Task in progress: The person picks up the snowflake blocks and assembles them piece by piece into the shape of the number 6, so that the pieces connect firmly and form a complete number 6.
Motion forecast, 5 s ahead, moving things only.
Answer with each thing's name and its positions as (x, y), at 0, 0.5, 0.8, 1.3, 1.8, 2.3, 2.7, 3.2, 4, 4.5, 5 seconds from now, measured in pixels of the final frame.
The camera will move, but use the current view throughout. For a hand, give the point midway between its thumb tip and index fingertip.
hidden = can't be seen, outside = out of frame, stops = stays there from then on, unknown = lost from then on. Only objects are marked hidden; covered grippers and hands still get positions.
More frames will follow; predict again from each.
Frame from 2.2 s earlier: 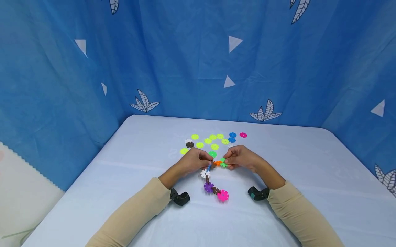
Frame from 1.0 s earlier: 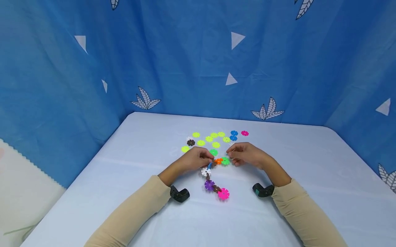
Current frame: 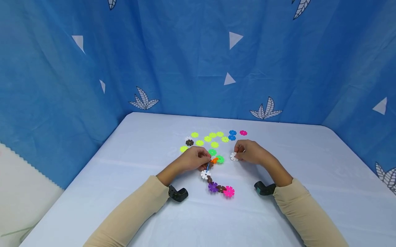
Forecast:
multicolored snowflake block chain: (205, 175) (206, 176) (206, 176) (206, 181) (206, 182) (207, 184) stops
white snowflake block: (234, 156) (227, 158) (225, 159) (222, 160) (220, 160) (218, 160) (220, 159) (219, 158) (218, 159) stops
green snowflake block: (212, 152) (212, 152) (212, 152) (212, 152) (212, 152) (212, 152) (212, 152) (217, 154) (225, 156) (221, 158) (220, 158)
right hand: (235, 156) (228, 160) (227, 161) (223, 162) (222, 164) (220, 164) (220, 156) (217, 156) (226, 155) (223, 157) (222, 158)

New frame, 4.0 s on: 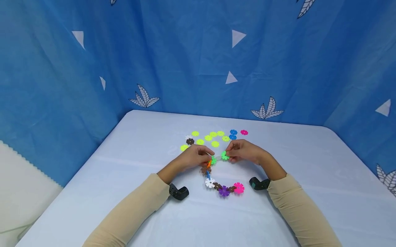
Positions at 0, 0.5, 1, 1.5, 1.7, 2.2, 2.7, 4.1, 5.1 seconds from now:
green snowflake block: (225, 156) (222, 157) (221, 158) (220, 159) (219, 158) (216, 152) stops
blue snowflake block: (233, 137) (233, 137) (233, 137) (233, 137) (233, 137) (234, 141) (237, 147) (222, 155) (223, 156)
right hand: (227, 155) (224, 156) (222, 157) (223, 155) (230, 147) (235, 144) (238, 148) (226, 159) (230, 159)

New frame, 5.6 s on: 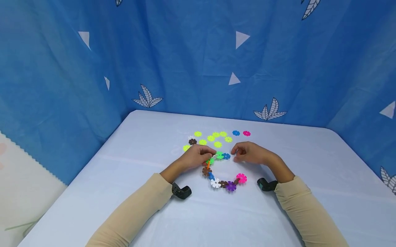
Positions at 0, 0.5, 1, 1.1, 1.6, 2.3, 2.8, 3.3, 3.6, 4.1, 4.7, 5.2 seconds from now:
blue snowflake block: (226, 156) (227, 156) (227, 156) (227, 156) (227, 156) (226, 155) (224, 153) (224, 154) (224, 155) (223, 155) (221, 150) (220, 149)
pink snowflake block: (247, 133) (247, 133) (247, 133) (247, 134) (248, 141) (234, 154) (232, 154) (232, 156) (231, 155) (230, 156) (227, 152) (226, 150)
right hand: (234, 159) (233, 157) (237, 146) (242, 139) (248, 143) (233, 152) (232, 153) (231, 155) (230, 155) (229, 156) (232, 146) (231, 144)

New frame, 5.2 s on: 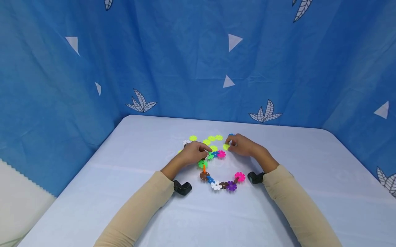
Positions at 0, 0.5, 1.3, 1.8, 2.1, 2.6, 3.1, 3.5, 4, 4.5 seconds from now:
white snowflake block: (206, 159) (206, 160) (207, 164) (206, 163) (206, 163) (206, 165) (205, 168) stops
green snowflake block: (210, 156) (210, 156) (210, 159) (209, 160) (210, 160) (210, 160) (207, 163) stops
yellow snowflake block: (226, 147) (232, 154) (225, 154) (224, 154) (224, 155) (224, 155) (222, 158) stops
blue snowflake block: (231, 135) (231, 135) (231, 135) (231, 135) (231, 135) (231, 135) (231, 135) (231, 135) (231, 135) (237, 142)
right hand: (227, 148) (235, 156) (229, 158) (228, 158) (227, 159) (227, 159) (226, 160) (233, 150) (236, 140) (238, 145)

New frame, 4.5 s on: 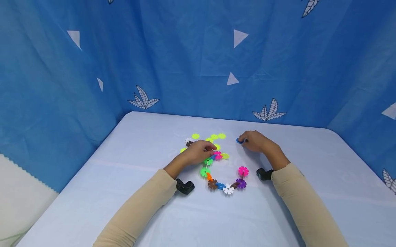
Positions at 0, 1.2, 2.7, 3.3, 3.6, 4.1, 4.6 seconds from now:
white snowflake block: (207, 167) (206, 167) (207, 167) (206, 173) (205, 174) stops
green snowflake block: (209, 161) (208, 161) (208, 161) (206, 166) (205, 167) stops
blue snowflake block: (213, 157) (212, 157) (213, 157) (211, 161) (210, 163) stops
pink snowflake block: (218, 156) (217, 156) (218, 156) (215, 159) (214, 161) stops
blue snowflake block: (240, 141) (251, 153) (235, 159) (229, 158) (227, 160) stops
left hand: (215, 153) (215, 153) (215, 153) (215, 158) (214, 159) stops
right hand: (241, 144) (251, 156) (235, 157) (230, 155) (228, 158) stops

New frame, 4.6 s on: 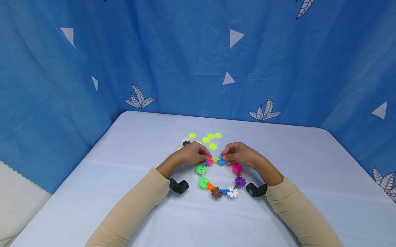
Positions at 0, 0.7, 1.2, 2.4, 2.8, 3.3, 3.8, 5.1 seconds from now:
white snowflake block: (203, 176) (201, 184) (199, 184) (199, 184) (198, 182) stops
green snowflake block: (201, 169) (198, 177) (196, 177) (196, 177) (195, 176) stops
blue snowflake block: (205, 164) (200, 171) (200, 171) (200, 170) (199, 169) (198, 167) stops
pink snowflake block: (210, 162) (204, 166) (205, 168) (203, 166) (202, 165) (201, 162) (201, 162) (198, 163)
yellow snowflake block: (215, 160) (209, 163) (210, 164) (209, 163) (208, 162) (206, 159) stops
blue snowflake block: (222, 161) (215, 162) (216, 163) (215, 163) (214, 161) (211, 158) (211, 157) (208, 157)
white snowflake block: hidden hidden hidden (227, 157) (232, 159) (222, 152) (223, 153) (215, 156)
left hand: (209, 160) (202, 165) (202, 166) (201, 166) (201, 164) (199, 161) (198, 162) (203, 156)
right hand: (222, 159) (210, 154) (196, 157) (228, 162) (232, 161) (219, 157) (219, 158) (216, 162)

